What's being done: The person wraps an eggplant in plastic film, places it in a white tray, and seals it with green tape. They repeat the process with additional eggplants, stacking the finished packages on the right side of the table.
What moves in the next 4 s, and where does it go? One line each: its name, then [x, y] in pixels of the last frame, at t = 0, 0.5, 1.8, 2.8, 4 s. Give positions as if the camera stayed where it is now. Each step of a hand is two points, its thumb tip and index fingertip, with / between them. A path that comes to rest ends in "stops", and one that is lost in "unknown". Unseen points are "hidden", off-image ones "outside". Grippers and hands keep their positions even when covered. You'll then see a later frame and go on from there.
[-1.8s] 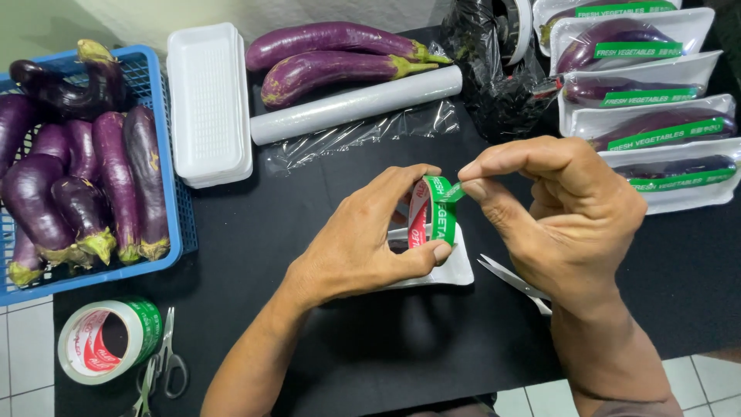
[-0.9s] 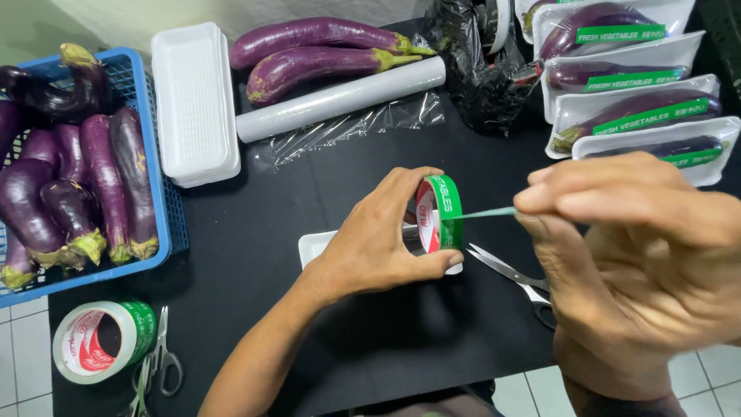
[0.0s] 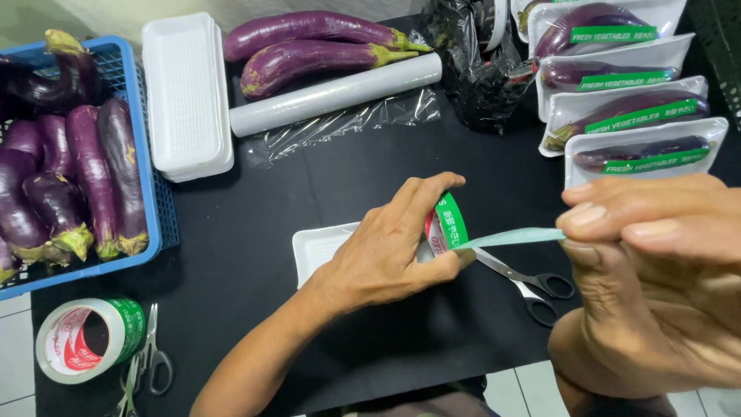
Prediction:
narrow green tape roll: [445, 226] [448, 230] hidden [490, 268] [461, 281]
left hand: [470, 262]/[464, 182] [477, 264]/[463, 175] [488, 266]/[541, 257] [448, 217]/[516, 194] [489, 317]/[496, 206]
right hand: [594, 221]/[658, 244] [590, 220]/[644, 263] [448, 195]/[444, 187] [503, 292]/[504, 293] [476, 304]/[473, 307]

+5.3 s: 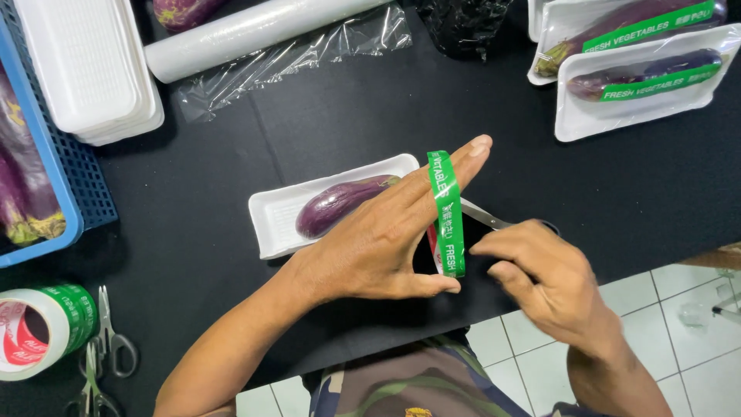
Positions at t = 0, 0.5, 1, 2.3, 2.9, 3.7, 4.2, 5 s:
narrow green tape roll: [442, 249] [470, 263] [450, 232] [464, 290] [433, 307] [434, 313] [449, 274] [495, 196]
black-handled scissors: [500, 225] [516, 229] [546, 235] [563, 285] [550, 309] [540, 299] [593, 232] [550, 208]
strip of green tape: hidden hidden hidden hidden hidden hidden [436, 205] [401, 187]
left hand: [464, 295]/[477, 155] [524, 308]/[588, 304] [478, 290]/[551, 250] [457, 298]/[534, 244] [439, 362]/[502, 221] [442, 356]/[501, 224] [477, 328]/[480, 162] [474, 321]/[431, 105]
right hand: [495, 266]/[482, 252] [538, 266]/[533, 227] [549, 257]/[531, 219] [586, 321]/[540, 247] [594, 354]/[532, 295] [574, 335]/[525, 292] [606, 271]/[615, 221] [479, 239]/[485, 217]

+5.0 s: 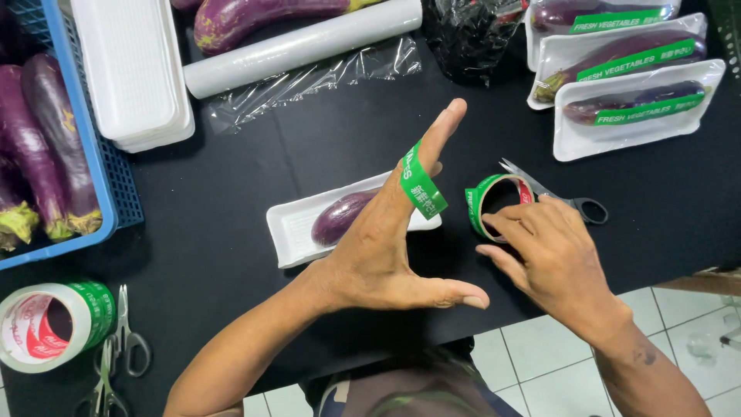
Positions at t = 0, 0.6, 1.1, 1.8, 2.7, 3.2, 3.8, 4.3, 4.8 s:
strip of green tape: [421, 185] [448, 152] [513, 195] [358, 215] [351, 209] [364, 207] [354, 211] [356, 213] [337, 222]
left hand: [485, 308]/[449, 115] [451, 229]/[465, 163] [423, 175]/[511, 208] [303, 225]/[304, 245] [307, 224]/[298, 244] [383, 263]/[347, 208] [368, 267]/[335, 223] [355, 271]/[322, 226] [325, 264]/[293, 208]
right hand: [486, 246]/[492, 226] [513, 139]/[528, 184] [569, 206]/[574, 250] [408, 200]/[436, 224] [389, 193]/[427, 203] [390, 194]/[428, 203] [368, 272]/[359, 211] [384, 264]/[385, 203] [352, 250]/[316, 198]

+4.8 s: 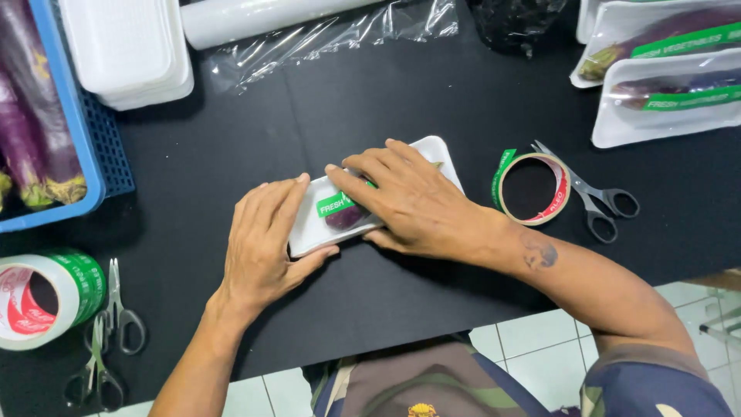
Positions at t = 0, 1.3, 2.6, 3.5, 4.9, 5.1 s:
narrow green tape roll: [531, 189] [531, 189] [565, 213] [539, 230] stops
black-handled scissors: [582, 189] [582, 189] [585, 176] hidden hidden [602, 189]
white tray with wrapped eggplant: [373, 197] [693, 146] [666, 146] stops
strip of green tape: [353, 199] [695, 152] stops
roll of plastic film: [284, 12] [284, 12] [284, 12] [284, 12] outside outside
left hand: [338, 244]/[306, 181] [330, 220]/[320, 179] [322, 218]/[313, 181] [236, 99]/[230, 66] [211, 87]/[221, 77] [217, 92]/[227, 81]
right hand: [368, 230]/[333, 172] [686, 183]/[705, 110] [534, 231]/[587, 168] [447, 34]/[439, 18] [444, 7]/[445, 19] outside/[438, 12]

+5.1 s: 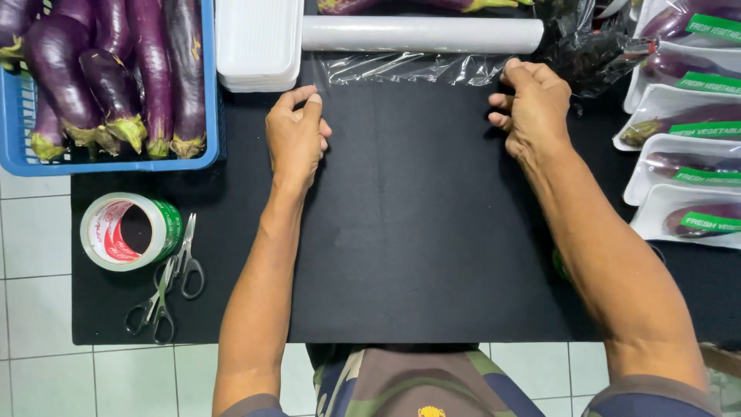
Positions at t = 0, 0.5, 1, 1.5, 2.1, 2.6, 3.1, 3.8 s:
roll of plastic film: [421, 35] [422, 33] [422, 38] [427, 182] [433, 274] [433, 302] [433, 305] [432, 293]
left hand: [316, 99]/[321, 91] [338, 66]/[351, 75] [315, 80]/[326, 84] [316, 214]/[321, 220] [327, 316]/[320, 334] [325, 340]/[314, 363] [323, 349]/[294, 372] [449, 403]/[471, 357]
right hand: [512, 58]/[508, 70] [525, 54]/[525, 67] [526, 71]/[524, 80] [552, 211]/[551, 224] [534, 315]/[537, 327] [529, 339]/[535, 353] [528, 349]/[545, 364] [437, 334]/[446, 286]

